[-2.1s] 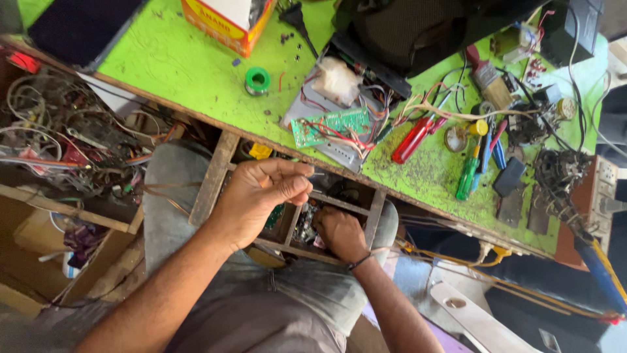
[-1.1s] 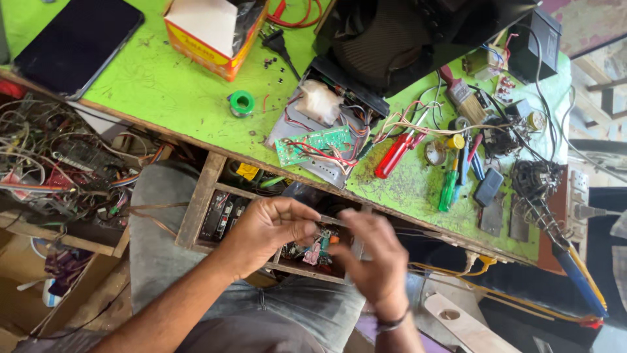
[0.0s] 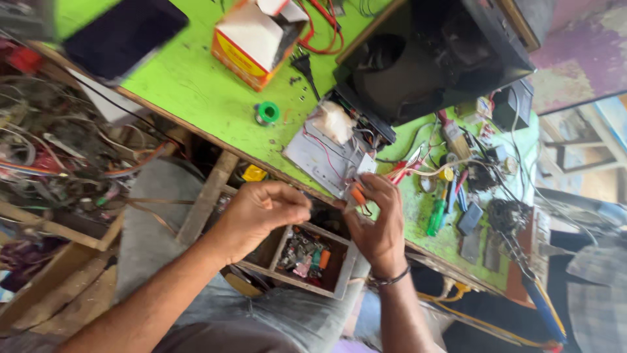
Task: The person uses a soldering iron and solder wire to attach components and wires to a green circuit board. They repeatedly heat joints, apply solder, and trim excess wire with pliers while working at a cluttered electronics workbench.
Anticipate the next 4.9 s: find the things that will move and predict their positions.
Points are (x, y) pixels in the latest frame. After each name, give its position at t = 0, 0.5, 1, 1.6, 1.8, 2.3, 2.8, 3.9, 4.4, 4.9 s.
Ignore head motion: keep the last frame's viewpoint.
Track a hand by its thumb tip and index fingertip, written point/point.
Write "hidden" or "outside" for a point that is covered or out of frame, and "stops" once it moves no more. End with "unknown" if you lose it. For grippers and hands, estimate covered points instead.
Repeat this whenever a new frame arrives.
green circuit board: (361, 183) (374, 211) (371, 209) (368, 207) (367, 207) (365, 207) (364, 206) (361, 203) (359, 202) (355, 202)
small wire-lead component: (312, 209) (363, 238) (360, 240) (361, 237) (359, 234) (356, 236) (356, 235) (350, 233) stops
left hand: (307, 212)/(311, 204) (365, 251)/(368, 235) (362, 250)/(367, 238) (362, 248)/(364, 232) (359, 242)/(360, 227) (351, 239)/(352, 228) (353, 240)/(351, 228) (337, 235)/(343, 230) stops
right hand: (344, 203)/(366, 184) (354, 236)/(393, 221) (350, 239)/(388, 220) (342, 243)/(384, 219) (342, 237)/(382, 219) (351, 230)/(374, 219) (352, 231)/(373, 219) (347, 230)/(366, 214) (354, 232)/(362, 211) (354, 233)/(360, 207)

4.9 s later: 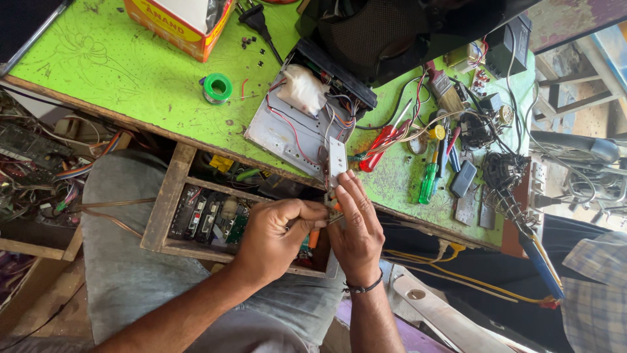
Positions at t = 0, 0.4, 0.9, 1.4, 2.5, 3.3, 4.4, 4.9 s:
green circuit board: (335, 179) (335, 178) (333, 179) (331, 177) (320, 153) (301, 142) stops
green solder wire spool: (217, 88) (217, 88) (217, 88) (217, 88) (217, 88) (208, 94) (185, 247) (203, 156)
blue-handled soldering iron: (527, 242) (527, 242) (527, 242) (527, 242) (527, 242) (527, 242) (527, 242) (523, 260)
left hand: (317, 217)/(320, 216) (320, 222)/(321, 217) (319, 226)/(316, 220) (313, 224)/(315, 214) (272, 192)/(272, 176) (219, 106)/(210, 62) (225, 256)/(230, 247) (235, 157)/(238, 144)
right hand: (338, 213)/(340, 186) (330, 214)/(336, 189) (329, 213)/(334, 191) (326, 210)/(331, 186) (317, 188)/(322, 164) (298, 178)/(316, 143) (487, 278)/(472, 272) (541, 282)/(545, 293)

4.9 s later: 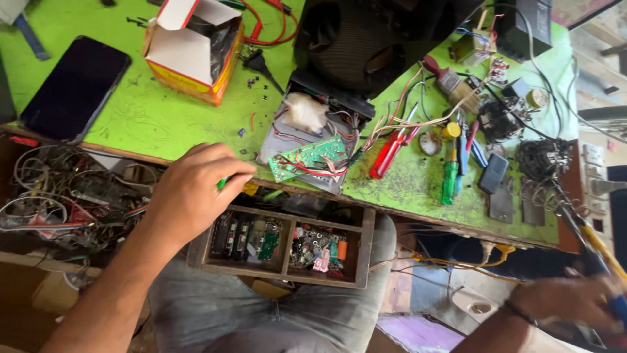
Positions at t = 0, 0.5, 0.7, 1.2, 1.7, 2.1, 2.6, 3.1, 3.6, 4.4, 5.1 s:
green solder wire spool: (222, 182) (242, 177) (242, 177) (244, 177) (245, 176) hidden hidden hidden (243, 174) (250, 180) (257, 182)
blue-handled soldering iron: (590, 257) (387, 241) (369, 222) (359, 214) (361, 210) (359, 211) (358, 213) (356, 216) (371, 215) (357, 216) (344, 229)
left hand: (249, 180)/(250, 168) (256, 177)/(263, 167) (256, 178)/(265, 169) (258, 177)/(265, 166) (259, 176)/(265, 166) (263, 178)/(269, 169) (265, 179)/(270, 170) (268, 181)/(270, 169) (264, 172)/(261, 163) (262, 180)/(255, 175) (268, 180)/(258, 174)
right hand: (617, 281)/outside (417, 267)/(425, 251) (390, 238)/(395, 226) (378, 226)/(383, 214) (382, 221)/(387, 211) (378, 224)/(386, 214) (378, 227)/(384, 213) (372, 231)/(380, 216) (392, 233)/(397, 216) (384, 232)/(385, 215) (368, 250)/(371, 240)

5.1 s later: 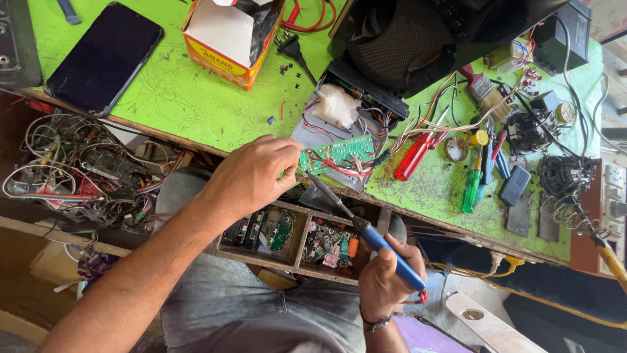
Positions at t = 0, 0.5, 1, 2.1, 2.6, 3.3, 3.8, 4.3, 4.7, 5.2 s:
green solder wire spool: (282, 174) hidden hidden hidden (277, 172) (287, 174) (276, 166) (265, 158) (283, 171) (287, 174)
blue-handled soldering iron: (365, 229) (363, 230) (360, 236) (370, 242) (374, 222) (372, 218) (371, 219) (378, 224) (370, 220) (369, 218)
left hand: (293, 173)/(284, 166) (293, 172)/(284, 166) (295, 172)/(288, 166) (297, 165)/(293, 158) (293, 168)/(287, 163) (299, 169)/(293, 161) (300, 169)/(295, 164) (281, 159)/(274, 144) (294, 171)/(288, 164) (295, 173)/(291, 166)
right hand: (389, 254)/(389, 243) (392, 255)/(386, 240) (370, 255)/(381, 246) (382, 261)/(392, 248) (401, 237)/(396, 225) (404, 235)/(391, 219) (400, 235)/(389, 220) (406, 236)/(394, 225) (400, 233)/(389, 221) (400, 233)/(389, 220)

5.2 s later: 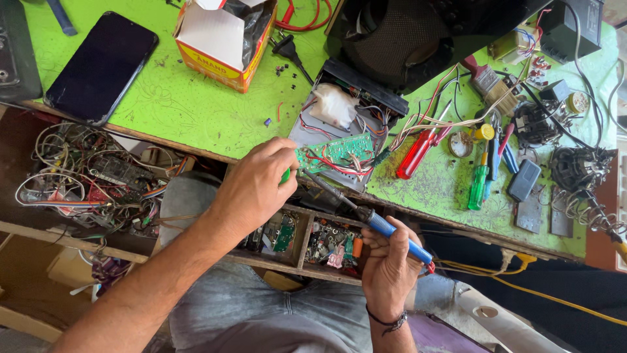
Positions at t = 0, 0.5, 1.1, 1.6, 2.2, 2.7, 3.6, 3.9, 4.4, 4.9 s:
green solder wire spool: (285, 176) (284, 176) (285, 174) (292, 173) (277, 157) (234, 131) (236, 126) stops
blue-handled soldering iron: (371, 219) (379, 220) (375, 224) (377, 220) (400, 227) outside (621, 245) stops
blue-handled cutting pliers: (503, 155) (503, 155) (503, 155) (503, 155) (503, 155) (503, 155) (503, 155) (503, 155) (511, 136) (563, 95)
pink and blue toothbrush: (498, 157) (498, 157) (498, 157) (498, 157) (498, 157) (498, 157) (498, 157) (498, 157) (508, 130) (568, 90)
left hand: (294, 175)/(289, 168) (293, 172)/(289, 166) (294, 171)/(289, 165) (299, 175)/(294, 166) (283, 159)/(284, 144) (256, 121)/(248, 101) (262, 129)/(246, 106) (256, 181)/(249, 178) (222, 221)/(225, 206) (288, 156)/(285, 153)
right hand: (403, 232)/(392, 219) (411, 233)/(400, 222) (395, 237)/(396, 224) (402, 231)/(398, 222) (442, 244)/(423, 231) outside (578, 251)/(568, 245) (497, 184)/(508, 182) (493, 141)/(521, 131) (549, 82)/(602, 63)

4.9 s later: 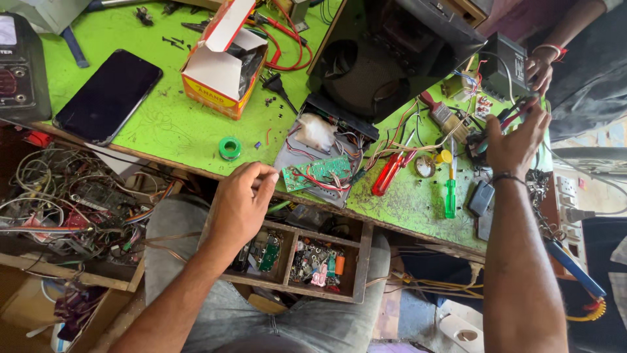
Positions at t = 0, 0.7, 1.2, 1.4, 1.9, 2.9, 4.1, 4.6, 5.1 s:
blue-handled cutting pliers: (502, 127) (515, 85) (490, 82) (498, 95) (496, 100) (333, 179) (345, 190) (313, 202) (308, 202)
pink and blue toothbrush: (504, 124) (480, 95) (466, 104) (485, 82) (431, 122) stops
left hand: (276, 176)/(273, 173) (296, 185)/(287, 180) (296, 185)/(287, 179) (295, 183)/(287, 176) (294, 182)/(286, 175) (290, 185)/(285, 175) (281, 183)/(281, 173) (280, 186)/(287, 174) (287, 188)/(291, 175)
right hand: (491, 117)/(527, 103) (498, 83)/(530, 62) (478, 77)/(514, 38) (529, 58)/(553, 46) (488, 101)/(509, 83) (317, 182)/(334, 163) (328, 190)/(338, 168) (309, 210)/(316, 176) (303, 207)/(314, 181)

